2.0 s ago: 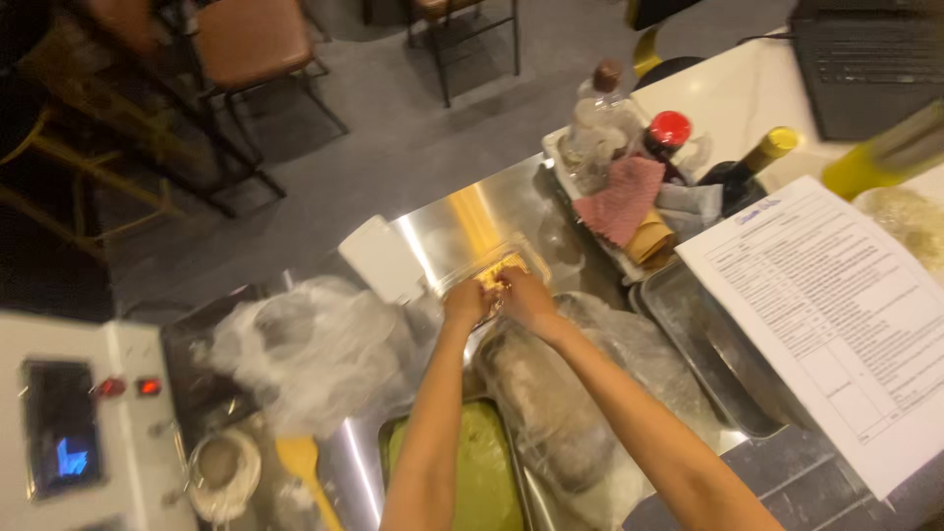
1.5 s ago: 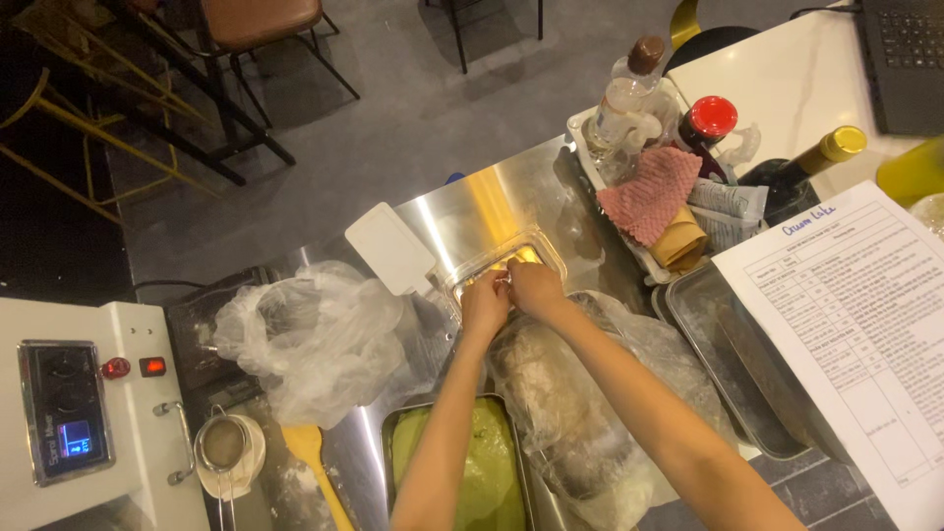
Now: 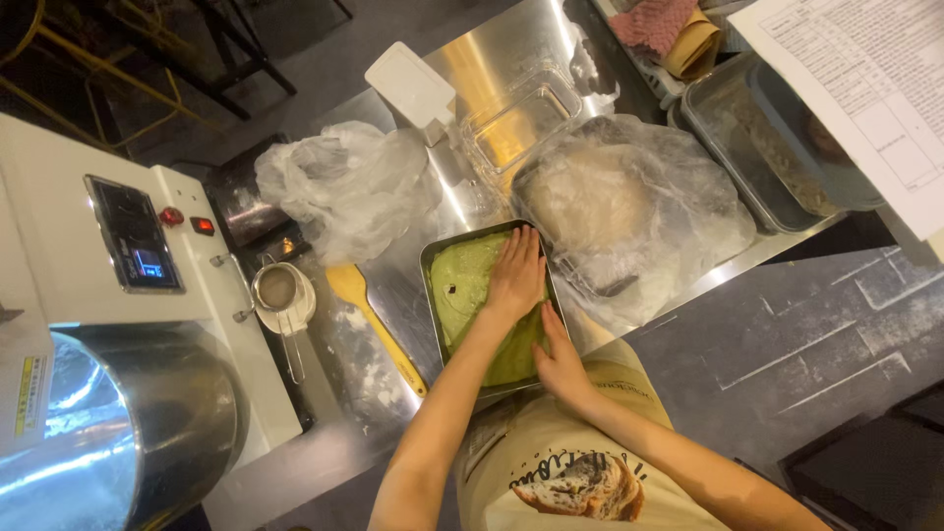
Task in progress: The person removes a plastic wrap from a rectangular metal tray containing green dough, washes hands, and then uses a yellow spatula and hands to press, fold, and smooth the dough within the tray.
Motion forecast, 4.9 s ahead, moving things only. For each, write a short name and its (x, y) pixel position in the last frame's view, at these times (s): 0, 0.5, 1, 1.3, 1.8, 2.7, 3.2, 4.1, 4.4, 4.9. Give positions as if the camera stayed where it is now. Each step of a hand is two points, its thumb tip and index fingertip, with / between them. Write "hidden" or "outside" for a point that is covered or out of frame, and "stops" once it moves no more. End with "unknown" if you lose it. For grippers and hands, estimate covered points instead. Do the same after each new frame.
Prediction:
yellow spatula: (375, 323) (375, 323) (375, 323) (375, 323) (375, 323) (363, 340) (435, 347) (454, 352) (455, 358) (469, 363)
green dough in a metal tray: (488, 310) (491, 313) (496, 313) (499, 319) (498, 320) (503, 313) (509, 319) (506, 317) stops
left hand: (542, 258)/(531, 230) (541, 273)/(529, 242) (543, 270)/(522, 234) (543, 274)/(519, 245) (536, 279)/(521, 244) (392, 381)/(370, 376) (453, 411)/(426, 392) (480, 402)/(441, 371) (485, 412)/(445, 379) (507, 424)/(463, 388)
right hand: (536, 346)/(544, 303) (563, 341)/(554, 306) (569, 331)/(564, 290) (577, 325)/(563, 287) (572, 327)/(570, 289) (448, 330)/(428, 302) (449, 322)/(430, 295) (453, 320)/(436, 298) (453, 320)/(437, 299) (452, 303)/(430, 293)

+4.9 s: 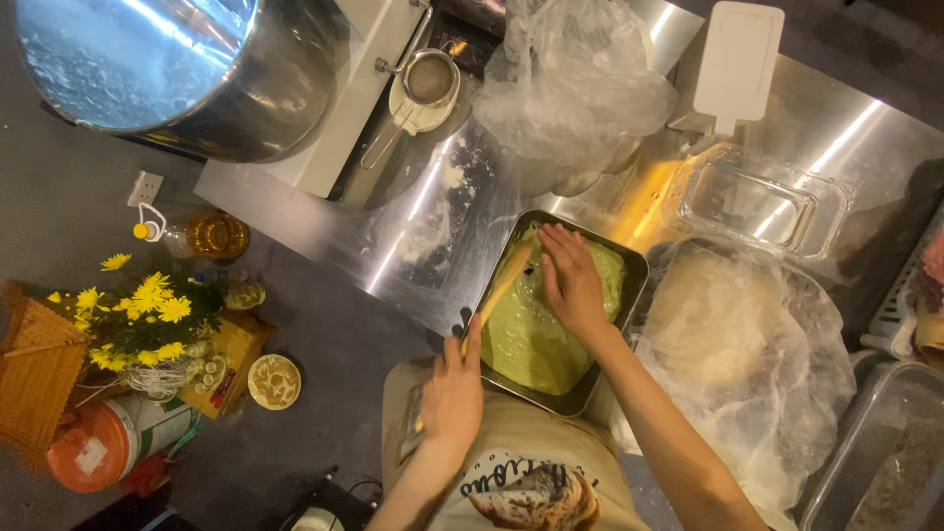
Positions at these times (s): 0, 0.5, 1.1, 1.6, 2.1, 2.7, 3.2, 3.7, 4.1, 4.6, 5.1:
yellow spatula: (491, 302) (490, 295) (598, 247) (696, 239) (716, 215) (524, 192) (456, 235) (450, 279) (444, 283) stops
left hand: (463, 371)/(471, 315) (474, 370)/(467, 334) (548, 304)/(556, 266) (645, 254)/(662, 233) (625, 248)/(687, 214) (484, 247)/(487, 215) (431, 296)/(431, 266) (430, 348)/(430, 314) (426, 353)/(425, 322) stops
right hand: (545, 260)/(542, 232) (520, 290)/(522, 241) (738, 182)/(780, 197) (755, 187)/(785, 167) (709, 219)/(716, 183) (749, 181)/(754, 185) (530, 258)/(527, 237) (514, 307)/(514, 286) (507, 264)/(524, 227) (521, 241)/(535, 219) (525, 248)/(535, 227)

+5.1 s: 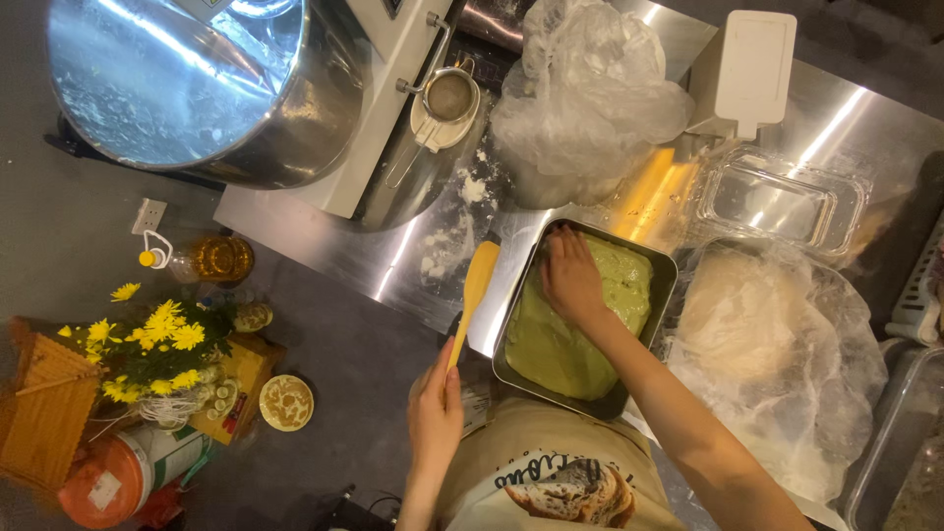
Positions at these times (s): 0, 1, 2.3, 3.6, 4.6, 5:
yellow spatula: (470, 301) (517, 307) (501, 336) (519, 295) stops
left hand: (453, 370)/(449, 341) (494, 397)/(491, 337) (487, 424)/(482, 366) (501, 370)/(503, 312) (509, 355)/(512, 299) (506, 362)/(509, 305)
right hand: (543, 260)/(552, 239) (534, 292)/(545, 255) (540, 289)/(549, 255) (564, 288)/(573, 252) (557, 285)/(552, 246) (551, 285)/(547, 247)

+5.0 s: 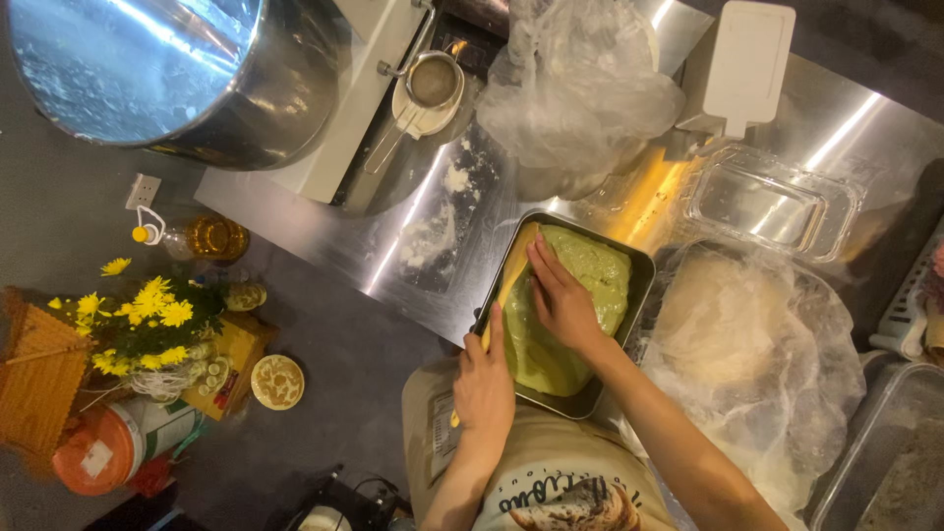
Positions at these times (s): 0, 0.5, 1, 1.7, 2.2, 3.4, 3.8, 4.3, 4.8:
yellow spatula: (504, 289) (507, 289) (494, 302) (485, 318) (492, 327) (502, 332) (580, 266) (624, 269) (629, 281)
green dough in a metal tray: (565, 310) (563, 315) (557, 317) (557, 311) (563, 308) (564, 315) (574, 323) (576, 330) (593, 339)
left hand: (489, 362)/(491, 304) (489, 366)/(489, 306) (480, 377)/(476, 315) (465, 411)/(464, 343) (467, 422)/(470, 354) (451, 389)/(470, 342) (547, 271)/(585, 260) (612, 262)/(602, 260) (629, 289)/(616, 272)
right hand: (535, 284)/(530, 246) (559, 282)/(553, 245) (549, 258)/(544, 232) (522, 279)/(526, 265) (534, 273)/(526, 260) (572, 345)/(581, 322) (590, 395)/(607, 399) (589, 403)/(603, 387) (591, 399)/(605, 384)

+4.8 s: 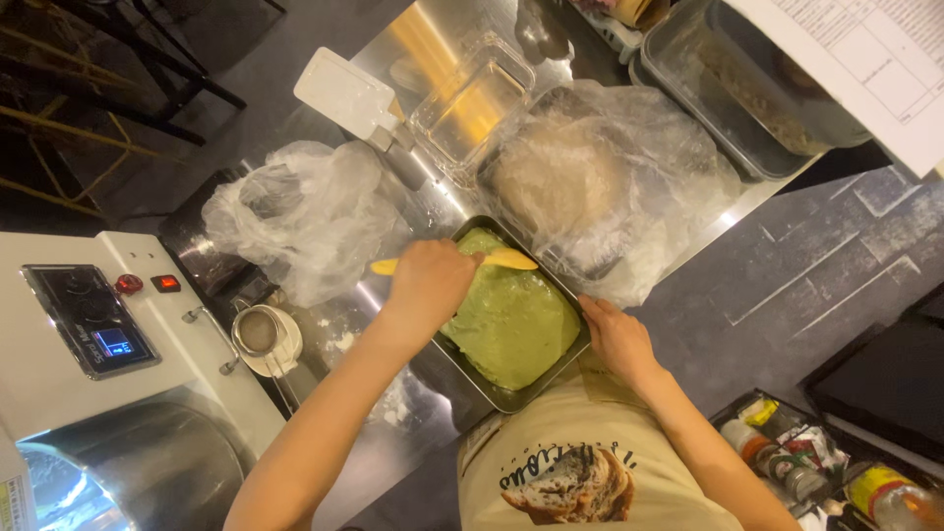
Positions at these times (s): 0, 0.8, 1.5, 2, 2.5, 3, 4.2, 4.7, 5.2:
yellow spatula: (472, 261) (497, 286) (481, 311) (463, 263) (456, 272) (473, 281) (461, 278) (506, 302) (514, 317)
green dough in a metal tray: (510, 311) (507, 310) (508, 307) (498, 308) (497, 307) (497, 308) (501, 309) (495, 307) (492, 301)
left hand: (477, 265)/(463, 268) (492, 290)/(505, 278) (464, 324)/(489, 299) (460, 272)/(466, 258) (456, 279)/(458, 270) (478, 295)/(476, 276) (461, 286)/(453, 288) (507, 320)/(505, 305) (527, 321)/(514, 312)
right hand: (589, 318)/(582, 298) (588, 316)/(580, 296) (593, 327)/(581, 301) (509, 321)/(518, 276) (507, 334)/(506, 297) (487, 322)/(496, 280) (471, 318)/(474, 276) (492, 304)/(493, 261) (496, 313)/(497, 270)

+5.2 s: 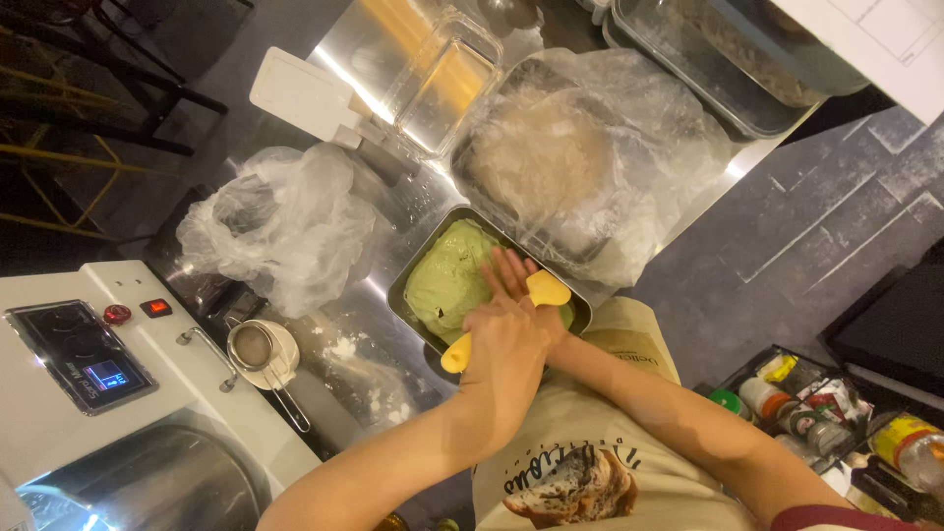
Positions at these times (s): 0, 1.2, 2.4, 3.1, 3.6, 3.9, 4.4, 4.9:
yellow spatula: (509, 316) (472, 361) (406, 189) (392, 249) (381, 248) stops
left hand: (516, 326)/(502, 318) (452, 407)/(473, 340) (391, 223)/(382, 204) (404, 248)/(396, 228) (467, 111)/(456, 119) (438, 75)/(452, 95) (375, 154)/(349, 132) (481, 323)/(439, 322)
right hand: (492, 310)/(489, 266) (483, 326)/(492, 272) (504, 313)/(495, 265) (493, 261)/(475, 226) (462, 92)/(467, 82) (447, 52)/(454, 80) (478, 154)/(454, 164) (509, 277)/(505, 239)

